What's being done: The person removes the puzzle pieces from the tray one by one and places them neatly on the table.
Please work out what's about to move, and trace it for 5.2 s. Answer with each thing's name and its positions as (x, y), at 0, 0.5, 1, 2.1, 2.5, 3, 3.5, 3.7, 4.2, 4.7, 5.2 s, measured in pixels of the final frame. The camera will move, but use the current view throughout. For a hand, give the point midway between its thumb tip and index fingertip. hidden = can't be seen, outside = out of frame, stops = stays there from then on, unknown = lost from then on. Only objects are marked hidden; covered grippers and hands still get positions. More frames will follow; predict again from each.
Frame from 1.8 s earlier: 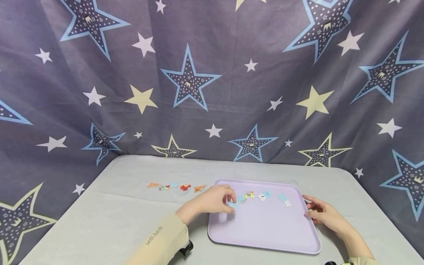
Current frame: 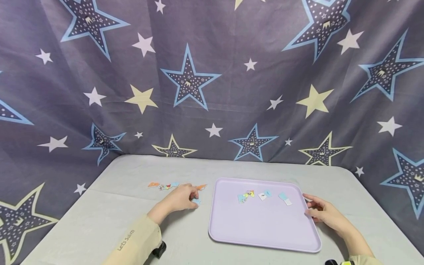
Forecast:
blue and yellow puzzle piece: (246, 196) (246, 196) (246, 196) (247, 195) (247, 196) (243, 193) (233, 194) (230, 193) (216, 191) (200, 197) (184, 200)
left hand: (193, 202) (207, 195) (231, 198) (240, 198) (240, 198) (236, 195) (226, 196) (223, 196) (209, 193) (192, 199) (177, 202)

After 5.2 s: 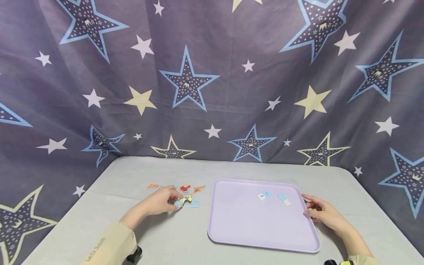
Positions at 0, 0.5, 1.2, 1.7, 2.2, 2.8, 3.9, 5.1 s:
left hand: (177, 203) (171, 204) (175, 195) (204, 190) (231, 190) (253, 193) (256, 195) (257, 195)

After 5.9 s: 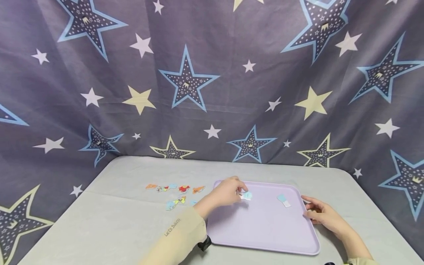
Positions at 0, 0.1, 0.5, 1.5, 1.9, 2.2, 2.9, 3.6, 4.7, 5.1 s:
white and blue puzzle piece with dark marks: (245, 196) (243, 195) (220, 195) (177, 194) (166, 196) (162, 197) (160, 199) hidden (159, 200) (159, 200)
left hand: (238, 194) (236, 193) (214, 194) (172, 193) (161, 195) (157, 197) (155, 199) (185, 192) (249, 199) (267, 198)

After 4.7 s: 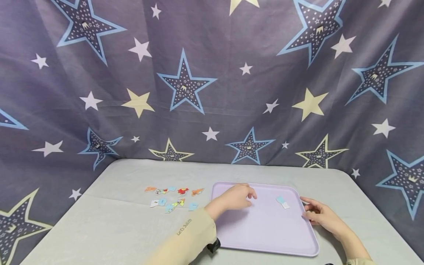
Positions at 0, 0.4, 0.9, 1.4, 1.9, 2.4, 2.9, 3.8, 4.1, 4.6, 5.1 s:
plain blue and white puzzle piece: (283, 202) (283, 202) (283, 202) (283, 203) (282, 206) (280, 207) (276, 207) (252, 200) (243, 200) (225, 196) (200, 193)
left hand: (248, 200) (265, 200) (276, 202) (276, 204) (274, 205) (272, 205) (268, 205) (245, 199) (236, 199) (219, 197) (195, 194)

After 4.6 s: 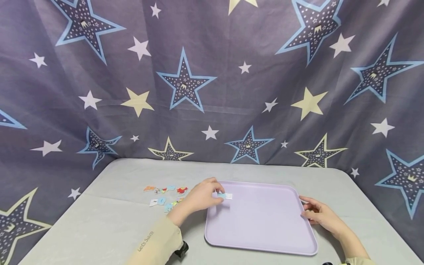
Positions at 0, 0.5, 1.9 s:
plain blue and white puzzle piece: (225, 196) (199, 192) (147, 197)
left hand: (219, 196) (195, 193) (143, 197)

